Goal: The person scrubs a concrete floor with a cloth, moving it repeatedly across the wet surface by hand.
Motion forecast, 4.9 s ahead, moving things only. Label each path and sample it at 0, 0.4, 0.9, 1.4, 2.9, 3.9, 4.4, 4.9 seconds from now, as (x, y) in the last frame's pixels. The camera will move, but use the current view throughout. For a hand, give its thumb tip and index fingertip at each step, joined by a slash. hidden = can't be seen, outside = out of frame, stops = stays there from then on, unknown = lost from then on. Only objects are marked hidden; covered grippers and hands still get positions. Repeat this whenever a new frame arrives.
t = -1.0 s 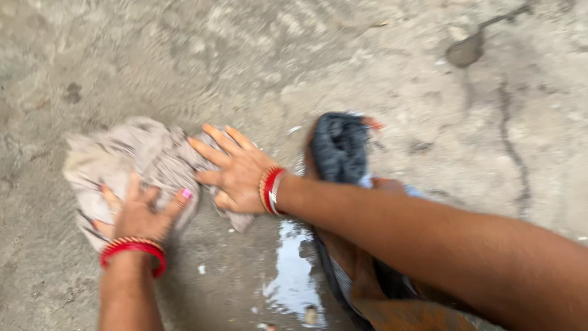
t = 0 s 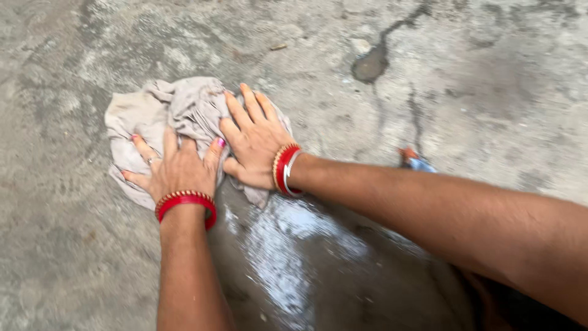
light grey cloth rag: (184, 129) (128, 145) outside (212, 288) (131, 228) (55, 229) (105, 312) (128, 254)
left hand: (223, 144)/(195, 141) (160, 154)/(113, 143) outside (271, 307)/(247, 310) (179, 256)/(141, 242) (99, 236)/(57, 229) (188, 327)/(146, 311) (210, 272)/(162, 265)
right hand: (230, 163)/(231, 126) (191, 161)/(157, 120) outside (295, 242)/(267, 257) (189, 264)/(168, 225) (119, 217)/(102, 196) (210, 306)/(168, 293) (210, 264)/(150, 243)

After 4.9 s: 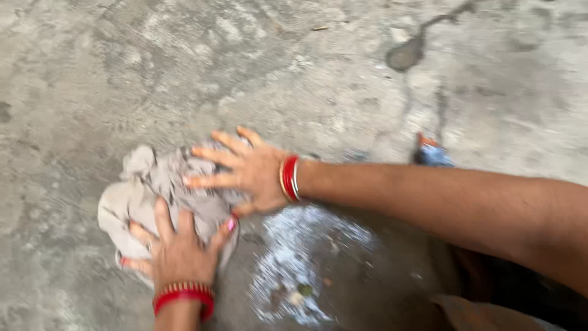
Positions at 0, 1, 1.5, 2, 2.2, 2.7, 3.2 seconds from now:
light grey cloth rag: (165, 193) (227, 106) (283, 165) (211, 71) (203, 49) (207, 50) (249, 78)
left hand: (233, 225)/(190, 212) (282, 143)/(254, 121) (332, 240)/(298, 199) (254, 113)/(222, 92) (245, 88)/(215, 66) (248, 88)/(218, 68) (277, 118)/(253, 101)
right hand: (236, 216)/(187, 184) (290, 124)/(270, 91) (350, 207)/(323, 182) (259, 86)/(233, 60) (250, 65)/(226, 37) (251, 65)/(230, 38) (311, 104)/(300, 78)

